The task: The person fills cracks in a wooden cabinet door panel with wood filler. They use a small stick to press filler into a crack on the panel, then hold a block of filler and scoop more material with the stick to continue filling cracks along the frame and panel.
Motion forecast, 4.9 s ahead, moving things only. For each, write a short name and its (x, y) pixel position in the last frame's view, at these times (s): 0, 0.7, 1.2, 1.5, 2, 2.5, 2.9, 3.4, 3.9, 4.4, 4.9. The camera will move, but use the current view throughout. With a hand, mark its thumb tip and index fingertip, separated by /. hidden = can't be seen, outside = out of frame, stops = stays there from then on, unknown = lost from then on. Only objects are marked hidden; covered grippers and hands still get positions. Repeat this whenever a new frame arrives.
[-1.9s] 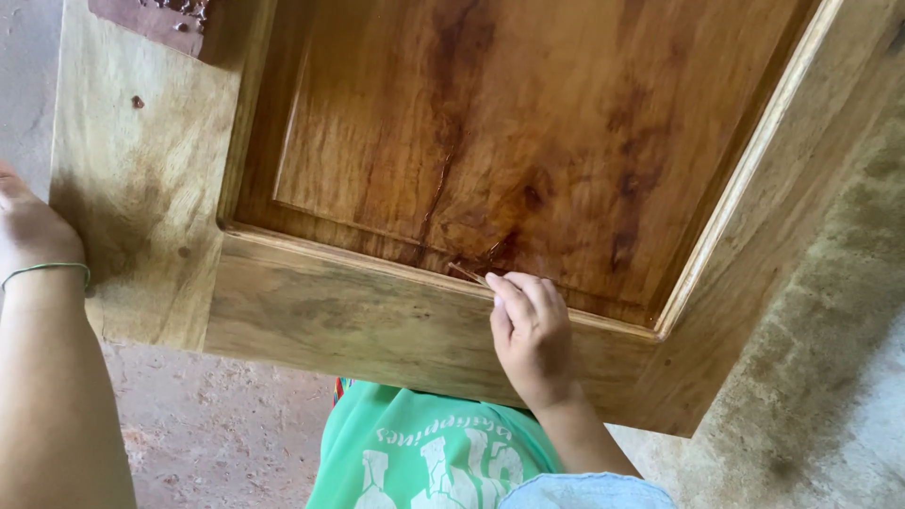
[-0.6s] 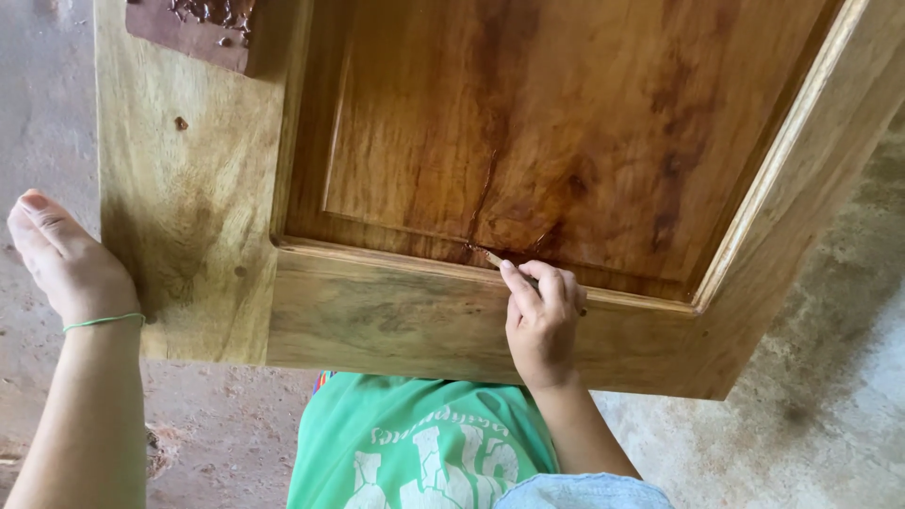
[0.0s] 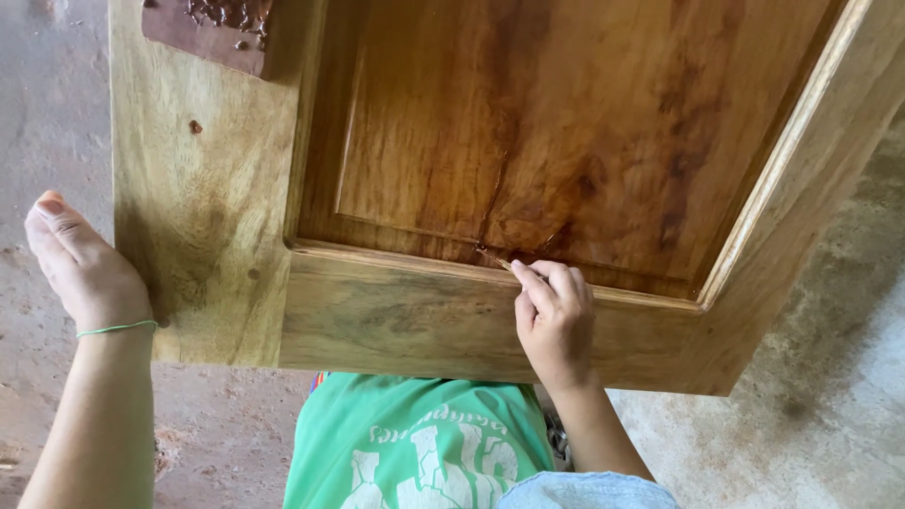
small wooden applicator stick: (505, 264) (512, 266) (505, 263) (537, 268) (529, 290) (517, 268) (541, 269) (609, 302) (635, 329) (649, 335) (386, 77)
reddish wooden block with filler: (212, 20) (212, 20) (212, 20) (212, 20) (212, 20) (212, 20) (212, 20) (212, 20) outside outside outside
left hand: (49, 211)/(59, 200) (51, 213)/(58, 196) (50, 211)/(59, 196) (46, 211)/(59, 193) (24, 222)/(24, 193) (25, 220)/(19, 193) (28, 223)/(13, 197) (248, 144)/(46, 76) (272, 82)/outside (146, 44)/outside outside
right hand: (527, 286)/(515, 263) (532, 291)/(522, 267) (525, 286)/(514, 265) (550, 290)/(545, 269) (544, 307)/(537, 287) (537, 288)/(528, 268) (550, 286)/(543, 269) (612, 326)/(618, 308) (640, 346)/(652, 326) (649, 353)/(661, 335) (415, 97)/(399, 73)

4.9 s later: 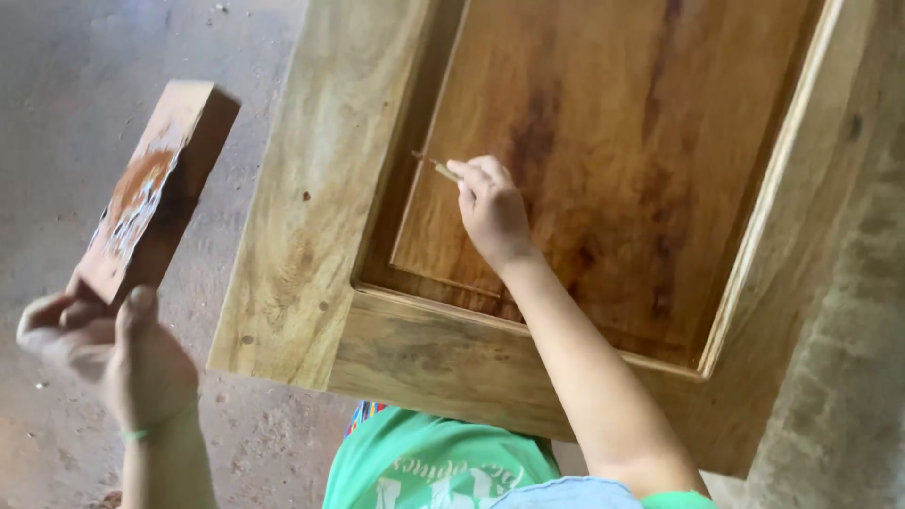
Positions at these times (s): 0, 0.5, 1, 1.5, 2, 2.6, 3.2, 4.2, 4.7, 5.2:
small wooden applicator stick: (444, 170) (410, 107) (402, 113) (337, 200) (323, 203) (324, 204) (327, 200) (328, 200) (358, 215) (543, 298)
reddish wooden block with filler: (156, 191) (7, 309) (10, 296) (22, 310) (3, 333) outside outside outside outside outside
left hand: (145, 284)/(61, 300) (70, 409)/(19, 429) (75, 396)/(43, 417) (90, 397)/(64, 418) (83, 410)/(59, 431) (75, 413)/(52, 436) (73, 417)/(50, 435) (67, 420)/(47, 435) (44, 420)/(30, 432) (27, 407)/(22, 410)
right hand: (462, 183)/(453, 168) (431, 118)/(415, 104) (424, 122)/(408, 110) (358, 213)/(340, 197) (352, 220)/(330, 205) (360, 224)/(331, 209) (353, 218)/(332, 202) (352, 212)/(332, 198) (376, 228)/(362, 213) (549, 303)/(538, 278)

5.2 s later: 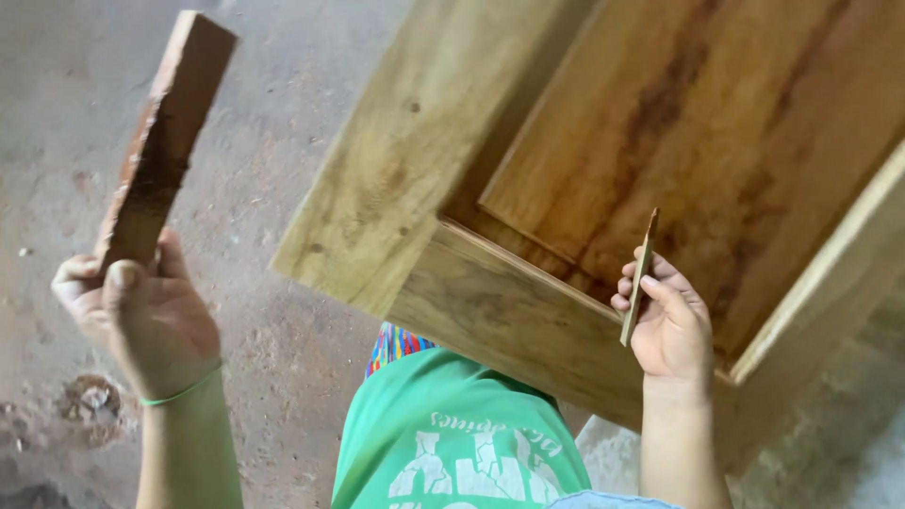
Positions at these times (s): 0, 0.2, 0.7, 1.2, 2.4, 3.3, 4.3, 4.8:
small wooden applicator stick: (641, 274) (691, 327) (750, 463) outside outside outside outside outside
reddish wooden block with filler: (164, 144) (214, 138) (429, 202) (596, 325) (833, 358) (804, 441) (825, 282) (891, 236)
left hand: (117, 269)/(98, 271) (169, 260)/(147, 252) (344, 351)/(355, 302) (532, 413)/(503, 405) (790, 449)/(754, 427) outside/(766, 476) (859, 352)/(825, 353) outside/(893, 303)
right hand: (647, 281)/(640, 253) (699, 336)/(698, 308) (756, 472)/(760, 450) outside outside/(845, 501) outside outside outside

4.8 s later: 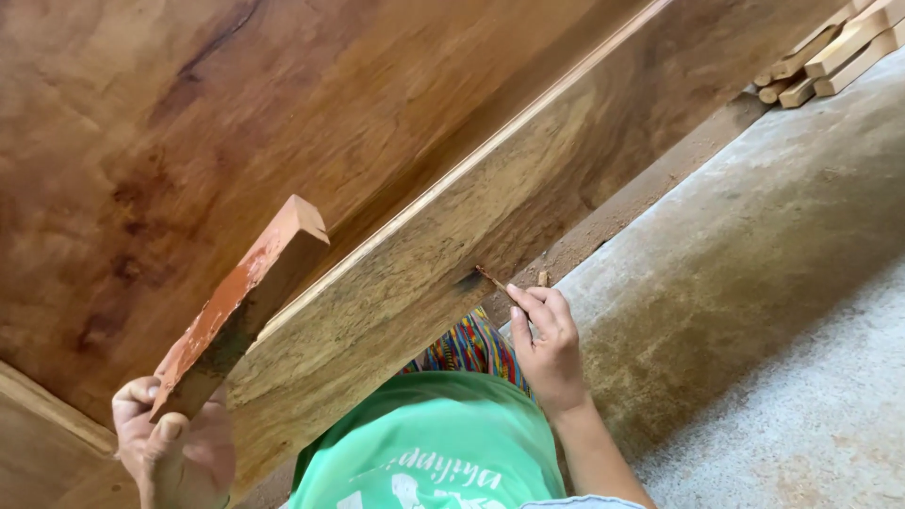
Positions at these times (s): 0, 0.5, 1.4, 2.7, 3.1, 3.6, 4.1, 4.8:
small wooden applicator stick: (503, 288) (499, 289) (501, 287) (496, 290) (497, 285) (497, 285) (484, 335) (361, 334)
reddish wooden block with filler: (240, 308) (245, 306) (241, 309) (243, 315) (254, 313) (314, 338) (336, 353) (336, 359)
left hand: (169, 419)/(155, 397) (180, 414)/(166, 399) (177, 418)/(158, 405) (177, 421)/(158, 408) (189, 425)/(167, 407) (254, 428)/(199, 406) (292, 438)/(225, 419) (298, 445)/(252, 423)
right hand: (515, 311)/(512, 289) (510, 316)/(506, 291) (513, 312)/(508, 293) (513, 313)/(507, 296) (513, 306)/(504, 289) (513, 307)/(507, 288) (479, 341)/(474, 321) (386, 345)/(367, 333)

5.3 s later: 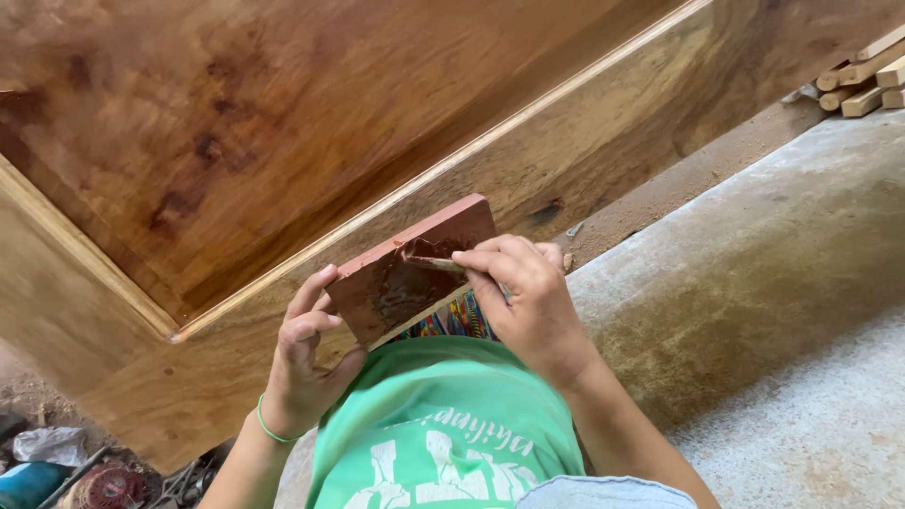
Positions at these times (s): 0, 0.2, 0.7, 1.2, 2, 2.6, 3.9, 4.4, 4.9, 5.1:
small wooden applicator stick: (448, 264) (464, 265) (451, 292) (586, 255) (585, 234) (582, 227) (578, 229) (574, 235) (581, 228) (574, 231)
left hand: (366, 350)/(335, 324) (366, 347)/(335, 317) (363, 341)/(331, 310) (359, 338)/(326, 304) (357, 339)/(325, 301) stops
right hand: (471, 277)/(460, 261) (487, 276)/(476, 260) (479, 300)/(464, 285) (598, 268)/(590, 249) (595, 245)/(588, 230) (591, 239)/(590, 225) (589, 238)/(583, 230) stops

